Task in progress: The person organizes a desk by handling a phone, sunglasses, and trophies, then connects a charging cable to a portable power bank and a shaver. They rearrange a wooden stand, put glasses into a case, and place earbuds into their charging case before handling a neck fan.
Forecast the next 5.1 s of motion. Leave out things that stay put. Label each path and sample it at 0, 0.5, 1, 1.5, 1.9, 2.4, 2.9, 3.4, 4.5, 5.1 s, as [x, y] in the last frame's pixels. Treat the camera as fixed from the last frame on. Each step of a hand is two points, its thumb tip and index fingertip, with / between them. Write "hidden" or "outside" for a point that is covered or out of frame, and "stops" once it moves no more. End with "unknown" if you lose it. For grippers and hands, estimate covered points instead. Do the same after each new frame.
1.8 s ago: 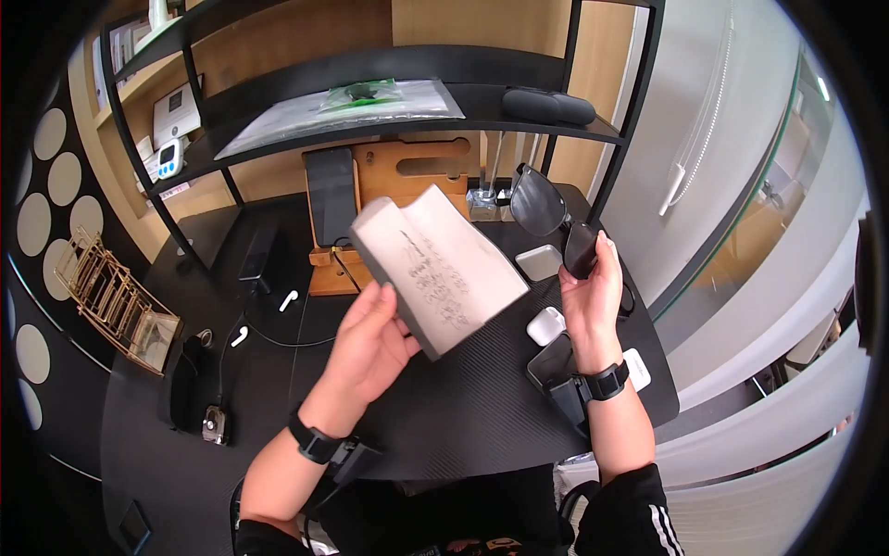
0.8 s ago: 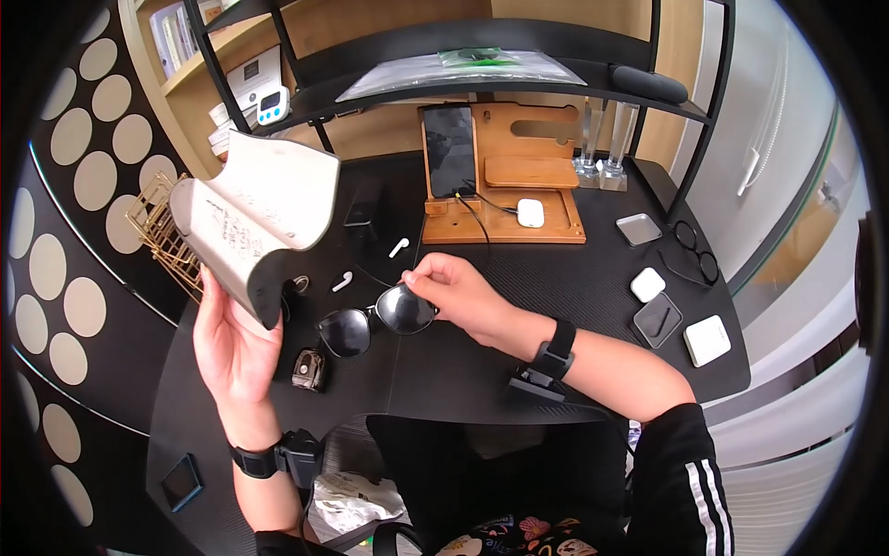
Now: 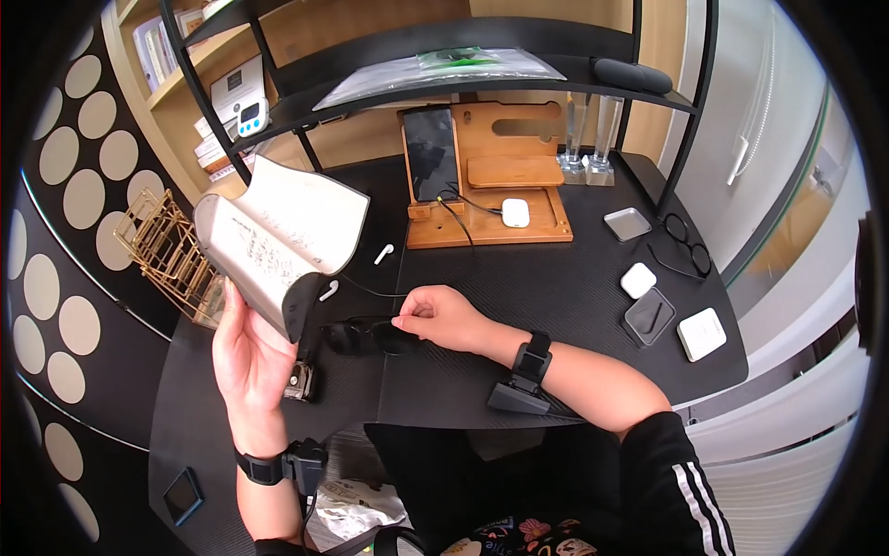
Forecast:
gray glasses case with pale lining: [278, 242] [304, 248] [378, 269] [430, 228] [414, 245] [406, 257] [427, 248] [407, 263] [417, 248] [379, 247]
black sunglasses: [368, 336] [365, 348] [386, 367] [382, 353] [371, 354] [391, 345] [373, 361] [367, 373] [371, 355] [379, 362]
left hand: [227, 285]/[247, 251] [249, 286]/[271, 253] [330, 295]/[352, 280] [371, 368]/[371, 323] [352, 347]/[362, 334] [371, 347]/[382, 341] [347, 354]/[360, 353] [342, 359]/[362, 349] [335, 351]/[369, 338] [333, 352]/[366, 332]
right hand: [395, 323]/[408, 325] [398, 343]/[398, 336] [422, 287]/[376, 287] [460, 240]/[406, 250] [449, 252]/[399, 263] [441, 261]/[387, 276] [452, 254]/[414, 266] [436, 264]/[403, 263] [443, 253]/[416, 261] [418, 228]/[414, 253]

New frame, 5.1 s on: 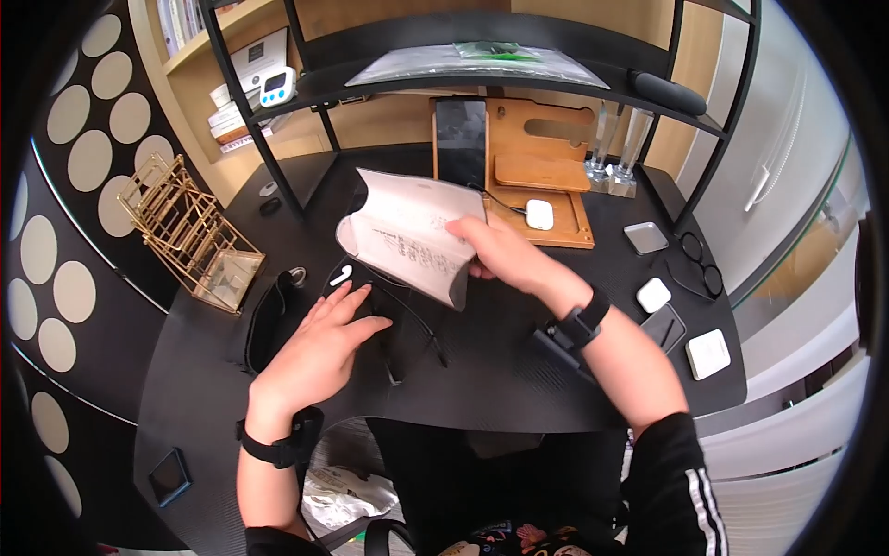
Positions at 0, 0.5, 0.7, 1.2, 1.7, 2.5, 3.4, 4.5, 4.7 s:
gray glasses case with pale lining: [411, 236] [308, 216] [304, 218] [309, 231] [319, 240] [312, 228] stops
right hand: [453, 220]/[442, 245] [317, 204]/[310, 214] [307, 209]/[306, 218] [316, 213]/[322, 205] [329, 221]/[326, 218] [321, 209]/[320, 206] [374, 224]/[379, 199] [601, 235]/[595, 242] [574, 196]/[568, 200]

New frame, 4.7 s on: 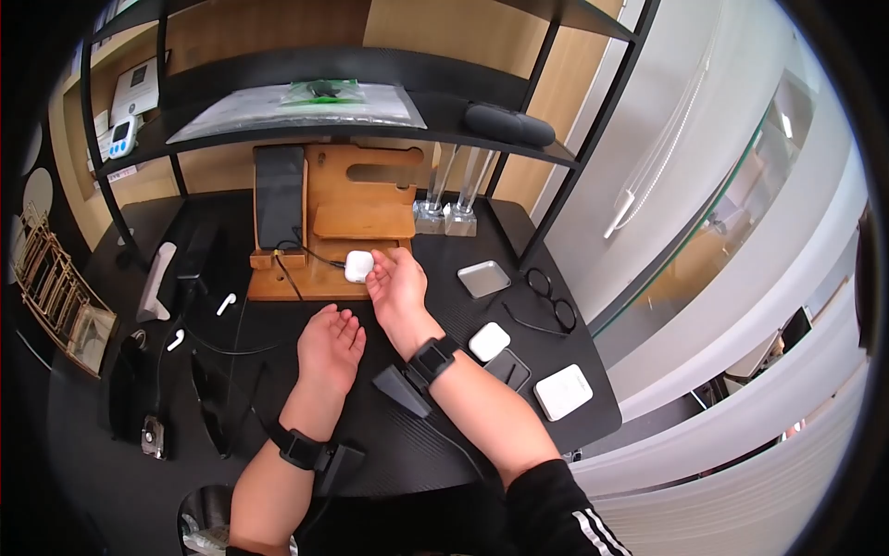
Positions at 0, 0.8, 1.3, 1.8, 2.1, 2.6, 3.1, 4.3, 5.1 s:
wooden shelf panel with tab: [364, 221] [396, 243] [420, 400] [421, 408] stops
black smartphone: [279, 196] [279, 196] [279, 196] [279, 196] [279, 196] [282, 198] [276, 199] [407, 205] [375, 281]
long slotted wooden panel: [306, 197] [306, 197] [306, 197] [306, 197] [306, 197] [307, 191] [299, 192] [345, 227] [352, 302]
small wooden phone bracket: [278, 259] [278, 259] [278, 259] [278, 259] [278, 259] [276, 259] [271, 259] [347, 220] [385, 353]
left hand: [336, 312]/[332, 305] [336, 298]/[333, 283] [360, 318]/[363, 306] [370, 323]/[366, 311] [355, 314]/[352, 306] [353, 313]/[354, 302] [349, 316]/[347, 302] [347, 295]/[355, 266] [369, 304]/[380, 287]
right hand: [393, 246]/[387, 250] [443, 248]/[445, 257] [429, 347]/[446, 361] [398, 301]/[414, 251] [342, 243]/[360, 213] [296, 226]/[318, 206] [282, 213]/[291, 210] [408, 212]/[399, 213] [399, 285]/[394, 280]

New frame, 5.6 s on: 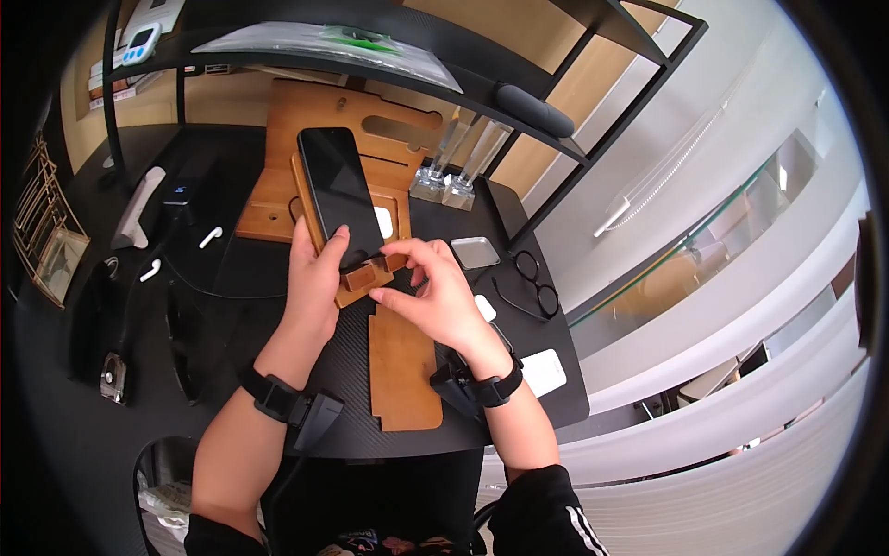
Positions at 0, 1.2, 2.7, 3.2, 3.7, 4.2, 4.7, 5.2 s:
black smartphone: [340, 196] [383, 224] [434, 247] [440, 249] [431, 254] [429, 253] [415, 262] [407, 265]
long slotted wooden panel: [314, 220] [374, 267] [389, 247] [350, 313] [298, 374] [299, 387] [73, 458] [83, 445]
small wooden phone bracket: [372, 271] [532, 296] [532, 330] stops
left hand: [343, 228]/[338, 208] [361, 242]/[368, 237] [377, 245]/[392, 233] [324, 294]/[331, 263] [282, 391]/[283, 345] [242, 413]/[258, 387] unknown
right hand: [381, 296]/[388, 254] [548, 307]/[551, 299] [444, 284]/[445, 263] [462, 271]/[454, 260] [452, 272]/[445, 262] [454, 277]/[442, 261] [443, 283]/[432, 265] [434, 286]/[421, 267]

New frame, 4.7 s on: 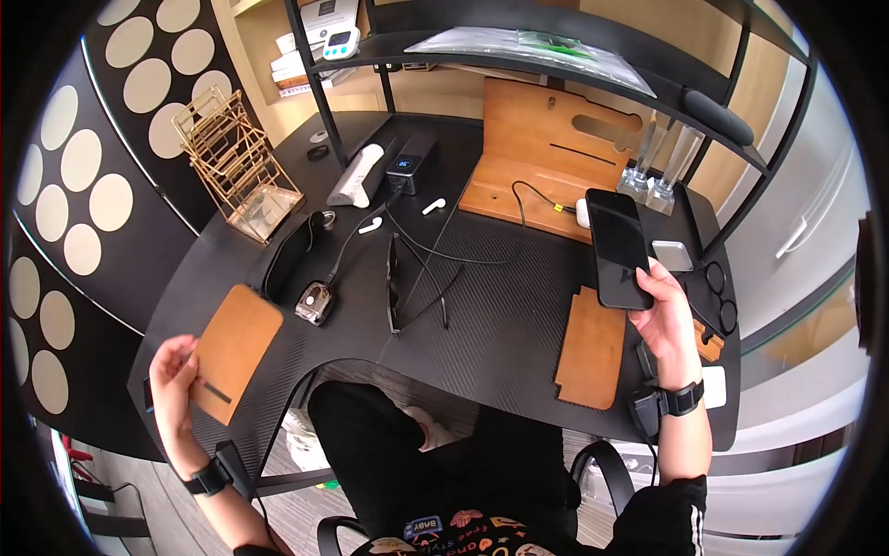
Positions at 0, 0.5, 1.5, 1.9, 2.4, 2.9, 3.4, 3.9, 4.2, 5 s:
black smartphone: [620, 249] [613, 252] [599, 274] [554, 183] [456, 166] [441, 172] [453, 162] stops
long slotted wooden panel: [233, 353] [253, 349] stops
white earbuds charging case: [583, 213] [583, 213] [583, 213] [583, 213] [583, 213] [583, 213] [584, 212] [584, 211] [586, 216] [593, 277]
black charging cable with yellow tag: [524, 183] [524, 183] [524, 183] [524, 183] [524, 183] [524, 183] [524, 183] [525, 189] [522, 188] [524, 216]
left hand: [193, 358]/[190, 338] [211, 374]/[207, 349] [579, 275]/[580, 288] [568, 270]/[577, 283] [573, 276]/[581, 285] [572, 280]/[584, 289] [570, 278]/[582, 284] [574, 276]/[583, 279] [560, 262]/[562, 258] [577, 264]/[576, 270]
right hand: [641, 272]/[633, 255] [633, 274]/[623, 256] [625, 290]/[614, 274] [579, 184]/[566, 174] [460, 148]/[458, 144] [440, 166]/[439, 157] [450, 134]/[453, 131] [581, 228]/[586, 208] [583, 229]/[592, 206] [589, 277]/[594, 250]

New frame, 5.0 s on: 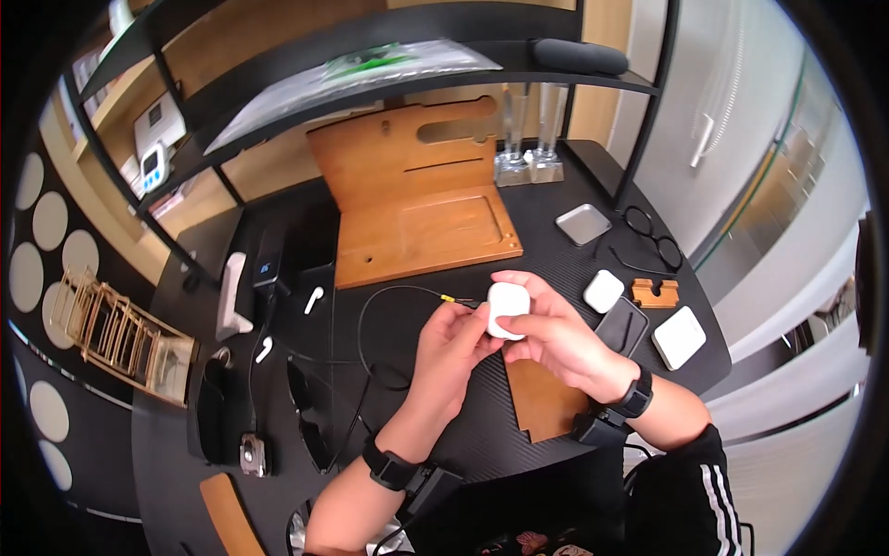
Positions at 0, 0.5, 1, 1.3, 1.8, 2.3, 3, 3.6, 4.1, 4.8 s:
white earbuds charging case: [507, 310] [511, 327] [545, 293] [538, 326] [602, 357] [640, 391] [538, 355] [639, 394] [655, 379] [660, 403]
black charging cable with yellow tag: [399, 288] [404, 310] [345, 322] [353, 338] [363, 334] [361, 334] [350, 344] stops
left hand: [483, 307]/[485, 311] [485, 308]/[498, 330] [413, 293]/[416, 337] [424, 299]/[428, 334] [438, 299]/[442, 330] [440, 301]/[449, 330] [534, 361]/[534, 348] [525, 348]/[529, 351] [521, 347]/[527, 351] [527, 357]/[537, 358]
right hand: [502, 319]/[495, 280] [499, 334]/[495, 300] [540, 295]/[529, 265] [531, 348]/[510, 309] [607, 377]/[593, 351] [647, 403]/[627, 381] [563, 340]/[544, 322] [653, 374]/[634, 371] [672, 366]/[656, 358] [703, 339]/[694, 347]

